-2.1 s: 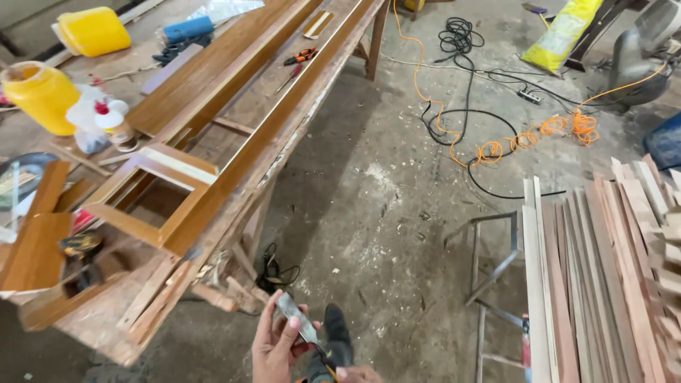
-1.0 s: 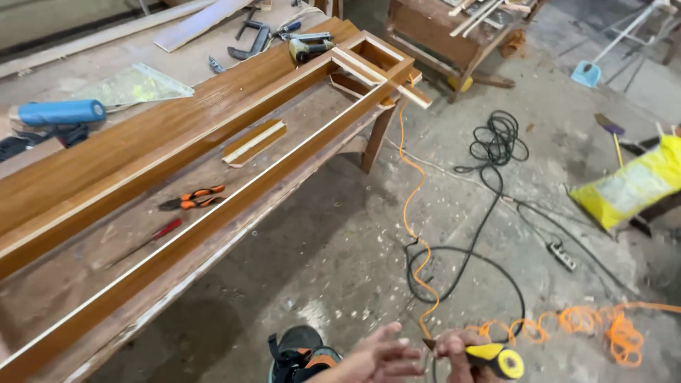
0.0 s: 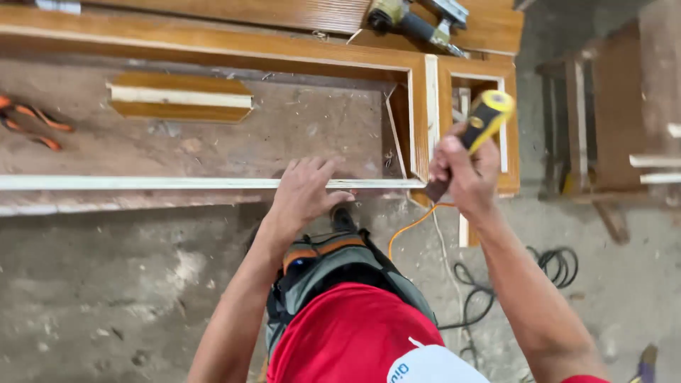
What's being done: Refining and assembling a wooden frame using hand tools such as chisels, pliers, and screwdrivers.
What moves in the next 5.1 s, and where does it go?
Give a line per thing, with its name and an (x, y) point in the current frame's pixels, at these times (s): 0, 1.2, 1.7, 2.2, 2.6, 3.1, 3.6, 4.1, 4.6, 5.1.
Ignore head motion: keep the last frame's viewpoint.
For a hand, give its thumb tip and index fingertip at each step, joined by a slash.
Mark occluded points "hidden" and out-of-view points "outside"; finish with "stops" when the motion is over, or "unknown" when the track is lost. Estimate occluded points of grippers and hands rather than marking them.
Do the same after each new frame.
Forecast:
chisel with yellow and black handle: (466, 143) (379, 131) (375, 122) (371, 129) (379, 128) (378, 130) (370, 136) (382, 127) (380, 125) (378, 120)
left hand: (350, 195)/(339, 158) (355, 188)/(332, 185) (353, 188)/(332, 184) (351, 185)/(329, 182) (353, 187)/(329, 185) (352, 187)/(328, 185) (352, 183)/(332, 184) (351, 186)/(330, 186) (350, 186)/(326, 185) (343, 184)/(321, 182)
right hand: (449, 137)/(450, 138) (362, 132)/(369, 134) (361, 116)/(367, 122) (357, 125)/(364, 129) (363, 118)/(374, 128) (365, 120)/(378, 136) (357, 130)/(368, 134) (372, 115)/(382, 129) (372, 116)/(381, 130) (361, 114)/(368, 121)

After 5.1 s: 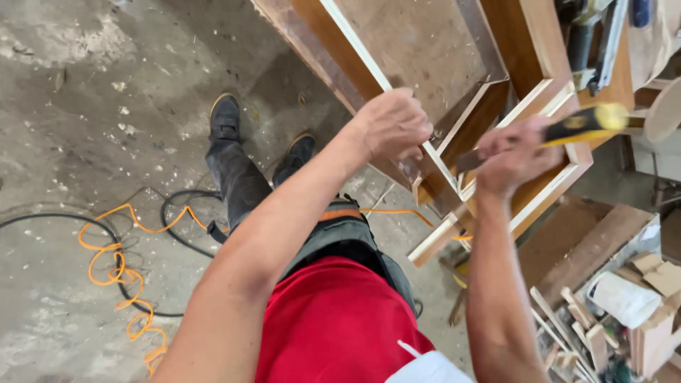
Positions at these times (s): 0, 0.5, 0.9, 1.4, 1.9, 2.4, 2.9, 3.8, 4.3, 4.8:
chisel with yellow and black handle: (534, 138) (526, 127) (530, 130) (522, 118) (562, 137) (540, 133) (544, 136) (560, 148) (567, 126) (604, 131)
left hand: (414, 152)/(399, 129) (414, 151)/(396, 126) (413, 148)/(399, 123) (417, 145)/(403, 119) (420, 150)/(407, 122) (417, 145)/(406, 117) (419, 146)/(407, 118) (418, 142)/(409, 117) (417, 140)/(407, 114) (414, 132)/(414, 117)
right hand: (533, 117)/(519, 128) (530, 110)/(525, 109) (536, 115)/(522, 114) (530, 110)/(518, 114) (584, 123)/(549, 134) (542, 127)/(524, 136) (554, 128)/(530, 141) (570, 141)/(543, 145) (582, 120)/(548, 126) (611, 128)/(577, 125)

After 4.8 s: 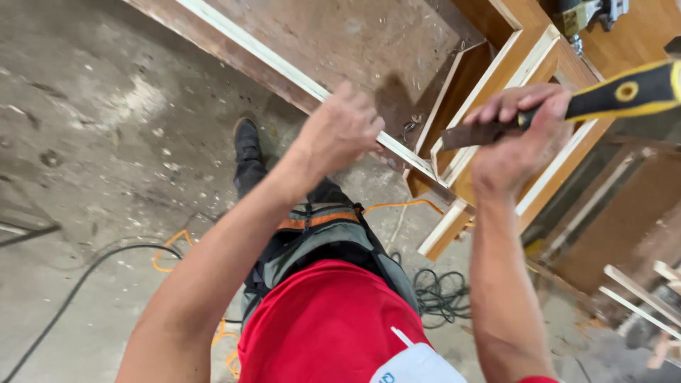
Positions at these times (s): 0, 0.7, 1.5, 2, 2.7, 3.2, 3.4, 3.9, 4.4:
chisel with yellow and black handle: (553, 112) (524, 186) (390, 47) outside outside outside outside outside outside
orange-handled pliers: hidden hidden outside outside outside (311, 151) (335, 172) (325, 156) (321, 146)
left hand: (373, 143)/(368, 128) (369, 162)/(387, 125) (336, 135)/(360, 112) outside outside outside outside outside outside
right hand: (556, 110)/(527, 109) (528, 215)/(522, 202) (391, 75)/(397, 45) outside outside (238, 87)/(264, 100) (293, 149)/(335, 132) (289, 137)/(337, 110) (295, 116)/(333, 110)

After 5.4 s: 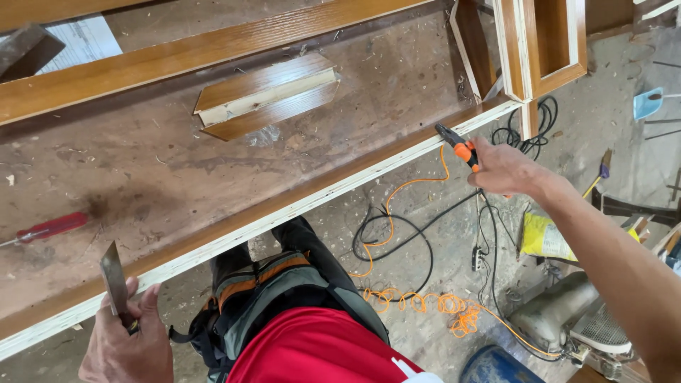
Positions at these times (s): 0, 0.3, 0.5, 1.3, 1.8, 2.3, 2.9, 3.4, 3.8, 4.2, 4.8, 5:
chisel with yellow and black handle: (127, 316) (128, 312) (131, 314) (121, 332) (123, 329) (123, 327) (107, 352) (123, 346) (124, 343) (121, 347) (128, 343) (129, 338)
orange-handled pliers: (466, 154) (467, 153) (468, 155) (470, 158) (466, 160) (467, 160) (476, 158) (465, 167) (476, 159) (485, 148) (469, 164) (472, 164)
left hand: (157, 291)/(132, 294) (159, 287)/(135, 291) (161, 285)/(137, 289) (154, 304)/(128, 311) (156, 301)/(143, 329) (157, 301)/(147, 332) (138, 321)/(132, 328) (156, 312)/(146, 338) (155, 308)/(143, 334) (156, 314)/(144, 333) (162, 308)/(138, 320) (160, 309)/(149, 328)
right hand: (475, 177)/(479, 143) (475, 177)/(477, 146) (479, 179)/(479, 147) (490, 178)/(490, 138) (475, 177)/(482, 154) (477, 178)/(489, 160) (485, 171)/(492, 141) (475, 182)/(487, 161) (482, 182)/(482, 174) (489, 168)/(501, 136) (476, 179)/(488, 162) (476, 181)/(488, 162)

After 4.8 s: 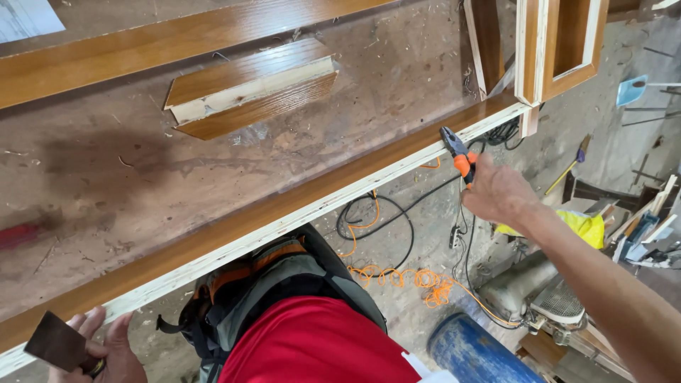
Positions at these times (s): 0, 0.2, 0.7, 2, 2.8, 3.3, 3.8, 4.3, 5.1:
chisel with yellow and black handle: (83, 362) (85, 355) (79, 361) (94, 364) (109, 354) (103, 341) outside outside outside
orange-handled pliers: (464, 164) (468, 164) (492, 132) (466, 167) (427, 182) (403, 191) (303, 260) (299, 253) (307, 252)
left hand: (122, 319)/(95, 334) (120, 321)/(109, 342) (121, 319)/(108, 348) (132, 327)/(105, 338) (139, 319)/(100, 321) (131, 327)/(100, 323) outside outside outside
right hand: (473, 187)/(486, 168) (473, 189)/(487, 168) (488, 173)/(490, 157) (472, 192)/(484, 169) (515, 154)/(507, 140) (412, 227)/(408, 187) (312, 293)/(321, 236) (304, 280)/(316, 246) (304, 287)/(320, 240)

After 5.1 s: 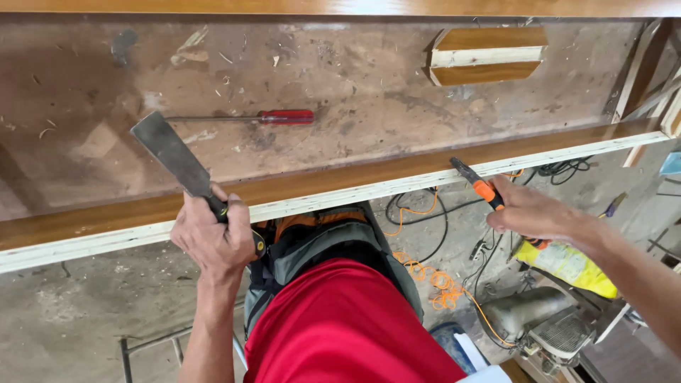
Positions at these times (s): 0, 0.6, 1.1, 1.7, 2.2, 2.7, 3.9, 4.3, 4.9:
chisel with yellow and black handle: (213, 202) (211, 197) (205, 199) (211, 200) (207, 202) (216, 200) (226, 188) (219, 174) (192, 186)
orange-handled pliers: (487, 193) (471, 190) (510, 183) (477, 183) (392, 224) (395, 212) (407, 202) (479, 111) (343, 214)
left hand: (231, 197)/(222, 193) (228, 195)/(217, 191) (222, 194)/(211, 189) (227, 198)/(218, 194) (223, 196)/(206, 181) (242, 206)/(230, 199) (241, 202)/(212, 186) (239, 193)/(217, 184) (217, 194)/(196, 184)
right hand: (488, 217)/(492, 188) (473, 213)/(486, 185) (526, 200)/(489, 185) (473, 212)/(469, 190) (404, 255)/(415, 197) (401, 237)/(416, 207) (407, 238)/(424, 201) (477, 107)/(469, 107) (350, 249)/(360, 198)

